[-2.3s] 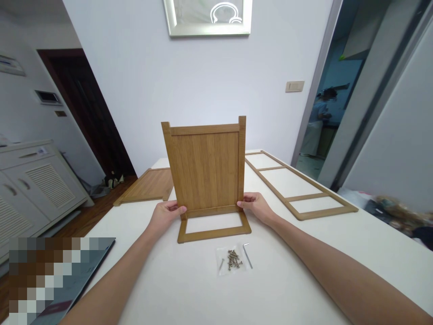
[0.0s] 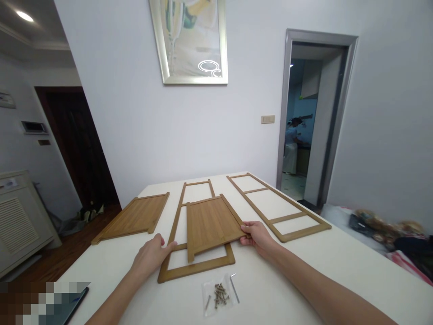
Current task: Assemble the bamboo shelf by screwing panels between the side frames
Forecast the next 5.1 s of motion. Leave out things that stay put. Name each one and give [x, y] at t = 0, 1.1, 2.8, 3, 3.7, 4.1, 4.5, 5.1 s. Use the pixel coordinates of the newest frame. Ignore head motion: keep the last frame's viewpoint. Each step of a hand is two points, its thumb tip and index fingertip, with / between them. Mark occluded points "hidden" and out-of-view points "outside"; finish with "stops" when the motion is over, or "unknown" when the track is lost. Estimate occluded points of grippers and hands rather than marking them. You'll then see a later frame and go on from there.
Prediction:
bamboo shelf panel: [210, 224] [268, 208] stops
bamboo ladder-like side frame: [195, 217] [193, 218] hidden [185, 214] [189, 208] [183, 205] [190, 206] [199, 207]
right hand: [240, 225]/[241, 225] [299, 211]/[295, 210] [245, 228]/[241, 224] [244, 229]/[241, 225] [243, 229]/[240, 226] [242, 228]/[239, 225] [242, 228]/[239, 225] [216, 229]/[215, 226]

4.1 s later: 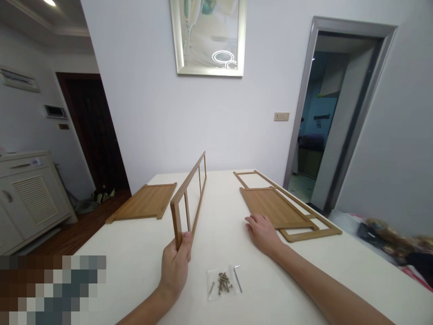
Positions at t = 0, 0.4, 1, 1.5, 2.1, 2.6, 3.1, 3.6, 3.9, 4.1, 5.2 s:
bamboo ladder-like side frame: [193, 196] [199, 197] [206, 199] [219, 211] [208, 199] [198, 199] stops
small metal screw: hidden hidden hidden hidden hidden hidden hidden hidden [224, 275] [223, 272] [220, 263]
left hand: [187, 231]/[183, 254] [198, 239]/[192, 259] [212, 242]/[205, 260] [224, 267]/[219, 267] [212, 246]/[210, 257] [204, 243]/[201, 256] [201, 244]/[197, 260] [203, 244]/[196, 261] [203, 244]/[196, 261] [203, 244]/[197, 260] [205, 244]/[201, 257]
right hand: [248, 224]/[245, 221] [248, 224]/[245, 221] [223, 221]/[221, 219] [212, 230]/[215, 229] [203, 226]/[202, 223] [199, 227]/[198, 223] [224, 277]/[217, 273] [230, 277]/[223, 277] [230, 271]/[225, 278] [230, 273]/[225, 275] [227, 261]/[223, 266]

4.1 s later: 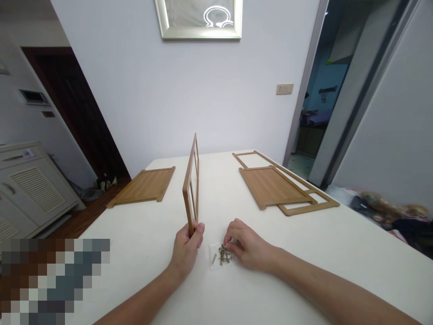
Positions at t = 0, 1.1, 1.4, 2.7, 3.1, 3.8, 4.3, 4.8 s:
small metal screw: [224, 245] [221, 238] [214, 225] hidden hidden hidden hidden hidden
left hand: [203, 222]/[198, 236] [205, 222]/[202, 233] [193, 219]/[206, 222] [195, 217]/[196, 229] [189, 215]/[194, 229] [192, 218]/[196, 232] [195, 220]/[198, 230] [194, 216]/[196, 229]
right hand: [231, 245]/[226, 248] [228, 236]/[224, 240] [219, 222]/[218, 229] [200, 242]/[194, 219] [205, 253]/[193, 256] [202, 249]/[200, 246] [201, 248]/[198, 240] [201, 248]/[195, 236]

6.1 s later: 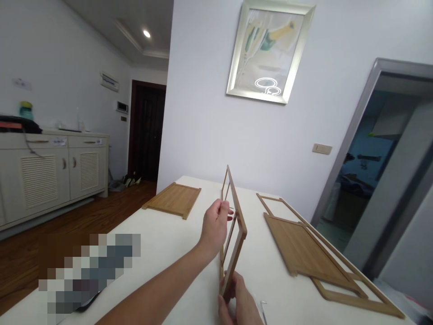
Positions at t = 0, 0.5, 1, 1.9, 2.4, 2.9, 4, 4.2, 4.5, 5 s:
bamboo shelf panel: [306, 251] [306, 251] [306, 251] [306, 251] [306, 251] [304, 252] [302, 233] [292, 241] [289, 242] [270, 218]
left hand: [228, 198]/[231, 212] [230, 198]/[231, 211] [234, 202]/[234, 216] [233, 209]/[235, 215] [231, 209]/[234, 216] stops
right hand: [224, 294]/[224, 274] [223, 292]/[223, 272] [220, 301]/[220, 275] [214, 317]/[220, 275] [305, 254]/[297, 242] [337, 271]/[355, 282] [378, 245]/[370, 247] [351, 239]/[338, 236] [321, 235]/[311, 227] [284, 235]/[276, 224]

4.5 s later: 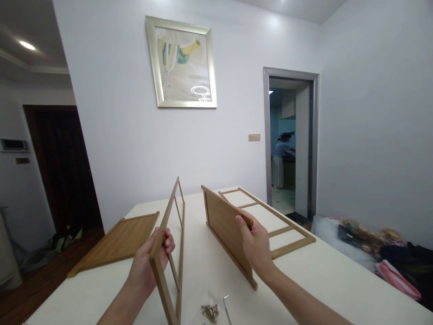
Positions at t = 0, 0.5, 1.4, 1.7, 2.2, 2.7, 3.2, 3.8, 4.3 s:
bamboo shelf panel: [227, 230] [209, 216] [210, 211] [211, 222] [211, 223] [209, 221] [209, 221] [217, 217] [229, 213]
right hand: [239, 215]/[237, 210] [216, 228]/[211, 221] [204, 213]/[207, 217] [214, 242]/[212, 239] [216, 247]/[212, 244] [215, 249]/[212, 243] [215, 249]/[211, 243] [219, 235]/[219, 232] [254, 216]/[258, 213]

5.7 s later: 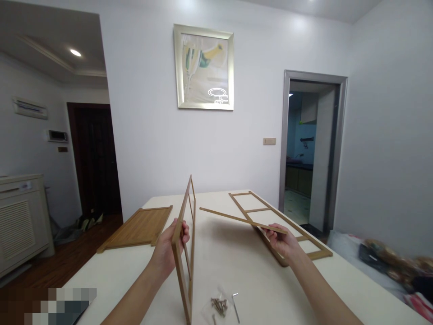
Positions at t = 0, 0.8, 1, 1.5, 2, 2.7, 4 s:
bamboo shelf panel: hidden [234, 226] [233, 225] [232, 228] [228, 227] [239, 224] [235, 235]
bamboo ladder-like side frame: [186, 235] [187, 234] [187, 233] [187, 236] [185, 235] [181, 233] [173, 235]

